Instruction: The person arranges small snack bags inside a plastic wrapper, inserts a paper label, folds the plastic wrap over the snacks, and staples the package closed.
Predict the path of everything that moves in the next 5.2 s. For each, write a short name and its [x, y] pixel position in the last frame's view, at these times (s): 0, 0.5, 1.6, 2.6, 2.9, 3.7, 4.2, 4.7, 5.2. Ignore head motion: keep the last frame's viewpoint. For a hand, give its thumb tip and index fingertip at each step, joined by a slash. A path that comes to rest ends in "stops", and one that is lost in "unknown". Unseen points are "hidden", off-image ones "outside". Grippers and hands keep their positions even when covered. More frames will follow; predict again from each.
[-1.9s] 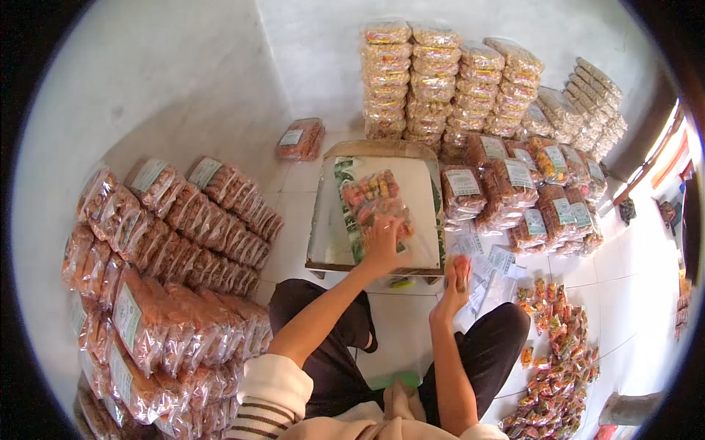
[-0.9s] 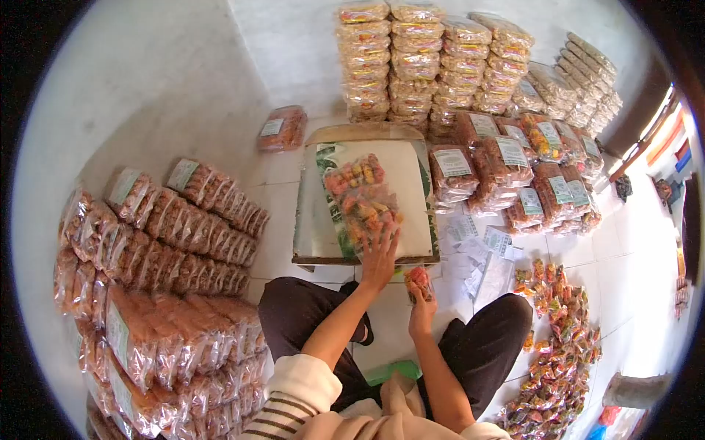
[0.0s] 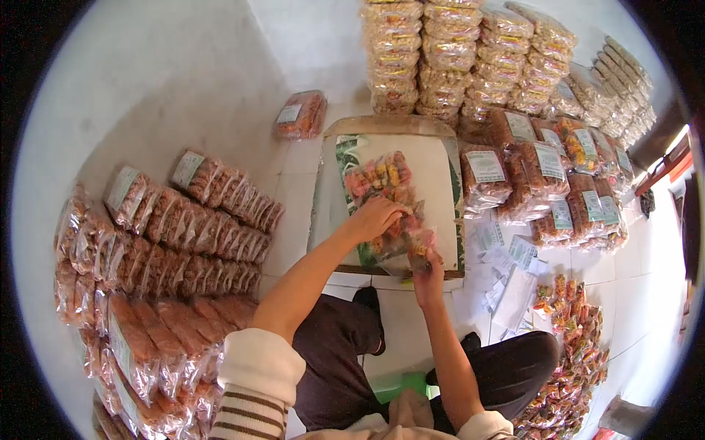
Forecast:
clear plastic wrapper filled with snack bags: [384, 205] [377, 207] [371, 204] [375, 208] [375, 211] [377, 193] [374, 195] stops
small pink snack bag: [422, 244] [417, 233] [400, 230] [408, 241] [397, 240] [391, 237] [375, 236] [360, 230] [355, 229]
left hand: [400, 216]/[406, 210] [396, 221]/[397, 211] [387, 194]/[394, 186] [352, 212]/[348, 201] [369, 246]/[361, 240] [365, 218]/[364, 211] [361, 225]/[357, 222] [359, 228]/[354, 224] [367, 227]/[348, 218]
right hand: [429, 251]/[426, 240] [414, 236]/[420, 229] [391, 237]/[403, 228] [405, 253]/[417, 236] [399, 250]/[408, 235] [387, 253]/[397, 234] [371, 255]/[377, 231] [370, 252]/[375, 226] [378, 235]/[366, 217]

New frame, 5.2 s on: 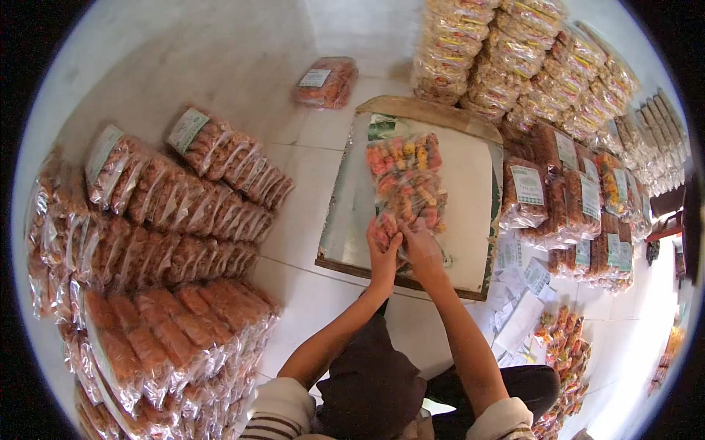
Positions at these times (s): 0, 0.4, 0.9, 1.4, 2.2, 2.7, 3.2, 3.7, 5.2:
left hand: [401, 233]/[376, 217] [404, 237]/[380, 219] [401, 236]/[379, 221] [391, 228]/[374, 219] [388, 277]/[391, 253] [383, 235]/[375, 210] [397, 209]/[398, 188] [400, 208]/[402, 189] [436, 201]/[443, 187]
right hand: [409, 243]/[399, 219] [410, 238]/[407, 217] [406, 235]/[408, 206] [401, 249]/[412, 232] [397, 240]/[407, 212] [415, 244]/[429, 221] [413, 214]/[421, 197] [417, 214]/[421, 202] [422, 231]/[433, 225]

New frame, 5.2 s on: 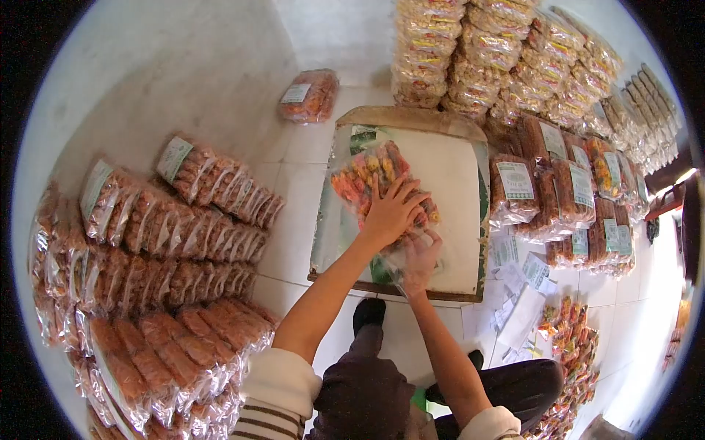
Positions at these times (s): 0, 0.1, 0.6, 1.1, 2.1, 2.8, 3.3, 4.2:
clear plastic wrapper filled with snack bags: [388, 200] [388, 201] [386, 200] [386, 200] [384, 198] [387, 207] [379, 207] [409, 209]
left hand: [420, 208]/[426, 193] [420, 209]/[427, 193] [410, 202]/[413, 180] [411, 206]/[416, 183] [421, 227]/[434, 208] [358, 183]/[350, 167] [367, 242]/[345, 229] [398, 258]/[377, 234]
right hand: [409, 239]/[420, 231] [408, 239]/[420, 231] [406, 225]/[414, 211] [414, 251]/[434, 231] [400, 242]/[424, 211] [402, 258]/[427, 231] [386, 258]/[397, 235] [407, 249]/[427, 231]

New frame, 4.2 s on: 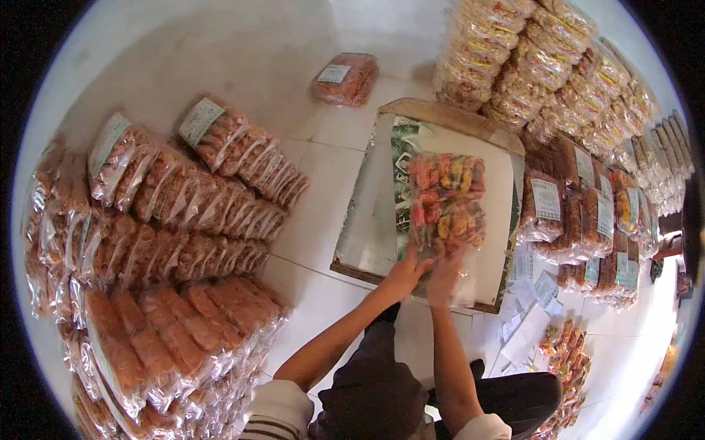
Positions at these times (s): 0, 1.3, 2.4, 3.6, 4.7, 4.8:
left hand: [429, 260]/[409, 231] [459, 217]/[468, 197] [482, 231]/[496, 220] [466, 229]/[479, 203] [559, 343]/[557, 340] [540, 351]/[541, 349]
right hand: [438, 251]/[460, 236] [455, 254]/[477, 239] [460, 262]/[478, 240] [455, 262]/[467, 247] [554, 362]/[552, 358] [538, 365]/[537, 364]

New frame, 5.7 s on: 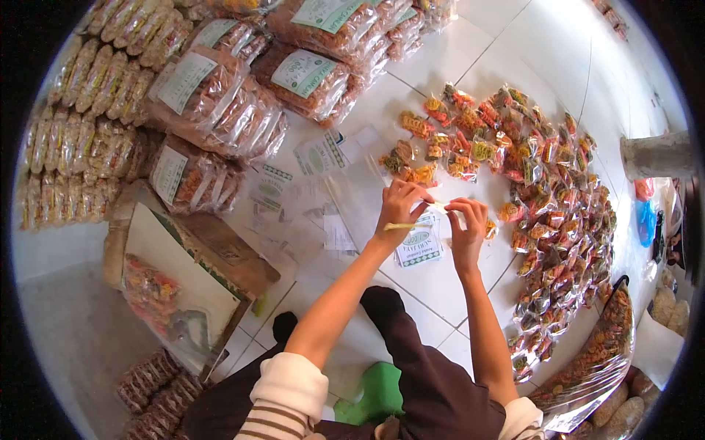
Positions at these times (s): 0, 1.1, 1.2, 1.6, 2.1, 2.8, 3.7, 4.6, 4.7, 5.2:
clear plastic wrapper filled with snack bags: [154, 299] [154, 299] [154, 299] [154, 299] [157, 302] [178, 298] [175, 305] stops
white and green paper label: [436, 206] [122, 424] [134, 418] [264, 352] [209, 327] [189, 328] [175, 321] [175, 319] [177, 318] [170, 306]
left hand: [427, 207]/[428, 199] [131, 427]/[98, 388] [136, 422]/[105, 388] [185, 365]/[162, 354] [204, 357]/[189, 351] [176, 344]/[169, 340] [163, 341]/[150, 338] stops
right hand: [450, 211]/[452, 208] outside/[116, 429] [136, 433]/[127, 414] [272, 358]/[269, 342] [215, 337]/[211, 324] [220, 356]/[213, 334] [197, 336]/[173, 337] [204, 340]/[176, 346] [207, 342]/[176, 343] [201, 336]/[174, 333]

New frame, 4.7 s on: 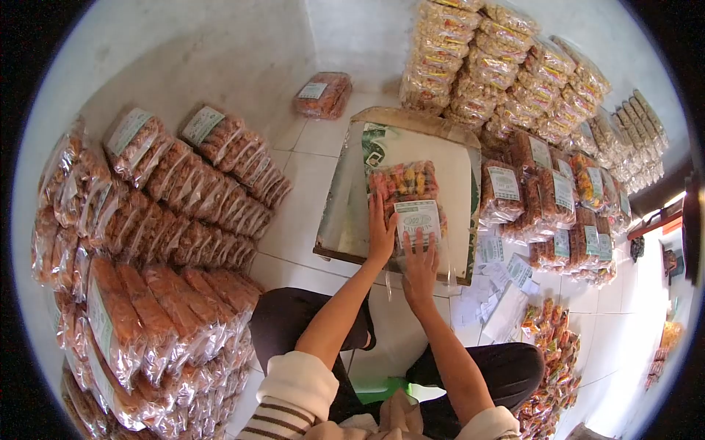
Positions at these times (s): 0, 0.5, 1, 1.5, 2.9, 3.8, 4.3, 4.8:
clear plastic wrapper filled with snack bags: [409, 207] [408, 207] [411, 207] [425, 199] stops
white and green paper label: [418, 222] [417, 209] [428, 194] stops
small orange snack bag: [521, 374] [521, 374] [521, 374] [521, 374] [521, 374] [582, 321] [522, 264] [438, 311]
left hand: [398, 212]/[379, 191] [398, 212]/[379, 189] [389, 205]/[372, 191] [413, 221]/[386, 201] [519, 367]/[523, 362] [588, 319]/[585, 311] [528, 256]/[518, 237] [408, 286]/[416, 262]
right hand: [416, 261]/[407, 231] [413, 252]/[411, 225] [414, 271]/[412, 253] [398, 247]/[399, 233] [517, 386]/[518, 390] [581, 342]/[592, 327] [538, 274]/[531, 258] [443, 312]/[443, 305]

